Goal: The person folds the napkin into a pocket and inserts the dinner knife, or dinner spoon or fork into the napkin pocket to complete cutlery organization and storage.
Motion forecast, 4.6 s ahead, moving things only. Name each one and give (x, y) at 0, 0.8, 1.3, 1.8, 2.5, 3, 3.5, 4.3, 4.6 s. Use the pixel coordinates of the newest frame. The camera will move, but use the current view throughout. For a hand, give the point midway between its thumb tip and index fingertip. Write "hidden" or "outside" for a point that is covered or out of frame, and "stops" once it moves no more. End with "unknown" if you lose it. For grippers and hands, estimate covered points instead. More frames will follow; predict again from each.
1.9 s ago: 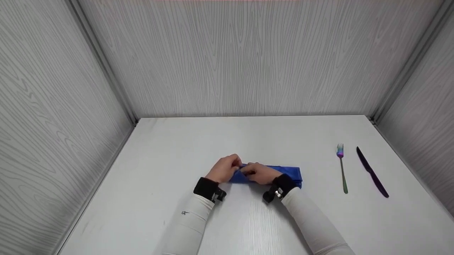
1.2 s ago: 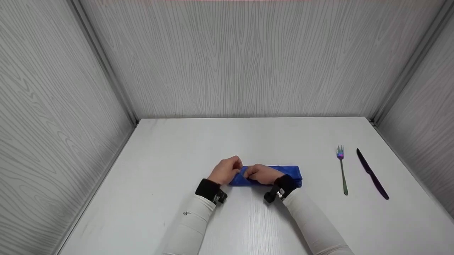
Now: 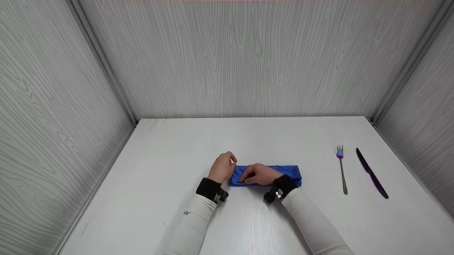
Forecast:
left hand: (233, 161) (240, 173) (241, 174) (241, 173) (240, 173) (239, 174) (239, 178) (236, 171) unknown
right hand: (240, 178) (250, 179) (273, 172) (290, 179) (292, 181) (291, 180) (294, 181) (288, 182) unknown

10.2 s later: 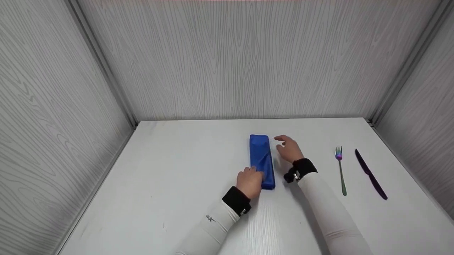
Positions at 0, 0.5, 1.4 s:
right hand: (274, 138) (327, 143) unknown

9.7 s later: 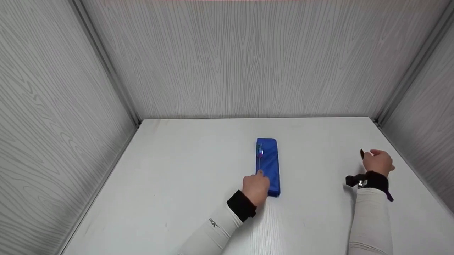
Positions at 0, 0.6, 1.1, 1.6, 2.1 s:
dark purple dinner knife: (377, 176) (375, 175) (372, 174) (366, 164) (335, 144)
right hand: (364, 149) (366, 166) (362, 166) (359, 154) (332, 136)

